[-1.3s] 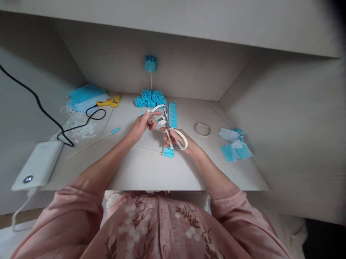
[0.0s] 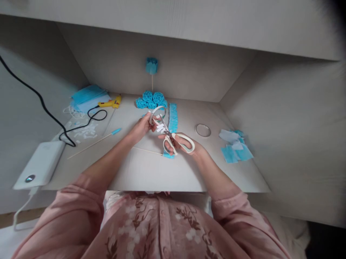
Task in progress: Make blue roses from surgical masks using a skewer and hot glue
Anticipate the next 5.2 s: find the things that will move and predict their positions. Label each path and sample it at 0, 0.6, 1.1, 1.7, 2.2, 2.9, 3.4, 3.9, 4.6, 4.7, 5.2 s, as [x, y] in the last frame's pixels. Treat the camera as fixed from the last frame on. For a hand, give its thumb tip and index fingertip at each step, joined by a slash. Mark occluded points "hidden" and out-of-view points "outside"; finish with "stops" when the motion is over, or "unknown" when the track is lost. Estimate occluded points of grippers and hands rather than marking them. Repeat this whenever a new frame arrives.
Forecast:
white-handled scissors: [172, 137] [173, 138] [173, 137] [174, 136] [175, 135] [173, 136] [165, 142] [188, 119] [239, 166] [243, 167] [214, 158]
thin white tape roll: [158, 116] [161, 119] [164, 121] [163, 119] [166, 119] [165, 121] [160, 119] [158, 112] [206, 126] [203, 129] [200, 126]
left hand: [150, 108]/[159, 121] [159, 116]/[162, 126] [161, 123]/[164, 129] [161, 124]/[160, 133] [157, 123]/[160, 128] [160, 124]/[154, 132] [159, 119]/[160, 126] [158, 120]/[161, 121] [199, 131]/[198, 135] [201, 135]/[199, 137] [199, 129]/[200, 125]
right hand: [174, 135]/[160, 140] [176, 134]/[161, 141] [176, 133]/[160, 140] [175, 132]/[163, 140] [174, 130]/[164, 139] [171, 133]/[161, 139] [157, 148]/[155, 138] [197, 114]/[184, 117] [254, 168]/[232, 159] [259, 169]/[236, 162] [224, 155]/[215, 156]

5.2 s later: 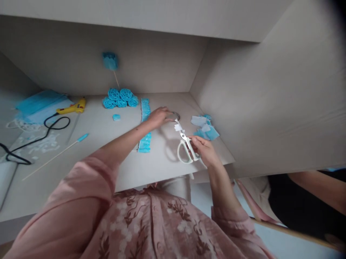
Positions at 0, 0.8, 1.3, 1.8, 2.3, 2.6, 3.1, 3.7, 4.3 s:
white-handled scissors: [185, 143] [176, 133] [175, 138] [175, 138] [175, 138] [177, 134] [163, 133] [161, 130] [163, 135]
left hand: [171, 119]/[173, 115] [127, 138]/[133, 136] [128, 143]/[132, 143] [126, 142]/[130, 143] [128, 141]/[131, 142] [154, 142]/[159, 135] [160, 128]/[158, 140] [158, 126]/[162, 134] [160, 132]/[163, 140]
right hand: [190, 138]/[186, 140] [178, 130]/[174, 128] [154, 124]/[150, 122] [160, 124]/[156, 121] [185, 136]/[184, 131] [185, 133]/[182, 132] [170, 134]/[167, 130] [173, 129]/[169, 124] [158, 125]/[156, 115]

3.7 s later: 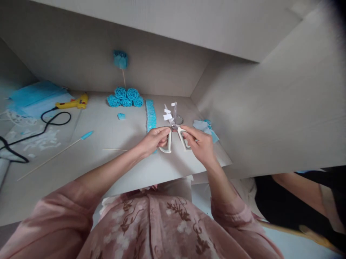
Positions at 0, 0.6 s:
right hand: [185, 132]/[179, 126] [173, 127]/[169, 117]

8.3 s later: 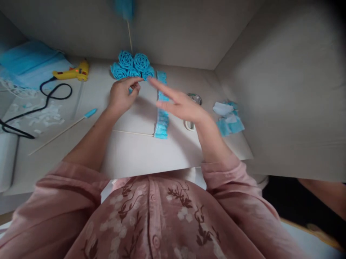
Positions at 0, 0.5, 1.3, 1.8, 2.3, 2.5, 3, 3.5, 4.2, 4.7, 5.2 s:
pleated blue mask strip: [162, 107] [162, 107] [159, 109] [158, 110] [158, 111] [157, 111] [156, 111] [157, 113] stops
left hand: [141, 83]/[143, 81] [145, 98]/[147, 98] [151, 97]/[151, 105] [150, 101]/[156, 98] [150, 99]/[155, 96] [153, 94]/[153, 102] [155, 95]/[154, 100] [158, 95]/[154, 102] [159, 95]/[154, 102] [155, 93]/[153, 98] [157, 94]/[155, 100]
right hand: [150, 115]/[136, 98] [177, 95]/[174, 96] [167, 97]/[165, 95] [167, 91]/[165, 92] [164, 96]/[163, 88] [162, 97]/[161, 88] [166, 95]/[164, 97] [162, 98]/[161, 102] [162, 98]/[162, 100] [164, 95]/[160, 94] [162, 95]/[162, 89]

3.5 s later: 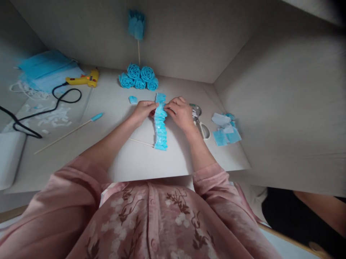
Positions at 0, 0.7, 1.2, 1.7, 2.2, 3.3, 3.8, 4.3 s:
right hand: [165, 107]/[163, 110] [165, 107]/[164, 108] [167, 105]/[163, 104] [165, 105]/[165, 99] [162, 107]/[163, 100] [164, 106]/[163, 101] [168, 103]/[166, 102] [166, 105]/[165, 107]

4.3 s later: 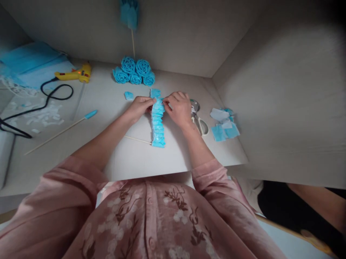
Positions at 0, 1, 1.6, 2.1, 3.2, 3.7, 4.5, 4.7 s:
pleated blue mask strip: [157, 118] [158, 119] [157, 117] [158, 118] [159, 118] [162, 118] [164, 108] [164, 109]
left hand: [158, 100]/[155, 107] [160, 102]/[155, 109] [157, 99]/[155, 106] [159, 99]/[156, 106] [158, 101]/[154, 109] [154, 87]/[155, 102] [167, 73]/[167, 73] [163, 73]/[162, 72]
right hand: [163, 100]/[162, 103] [162, 102]/[160, 105] [170, 94]/[167, 92] [161, 102]/[160, 95] [162, 102]/[160, 95] [167, 101]/[164, 91] unknown

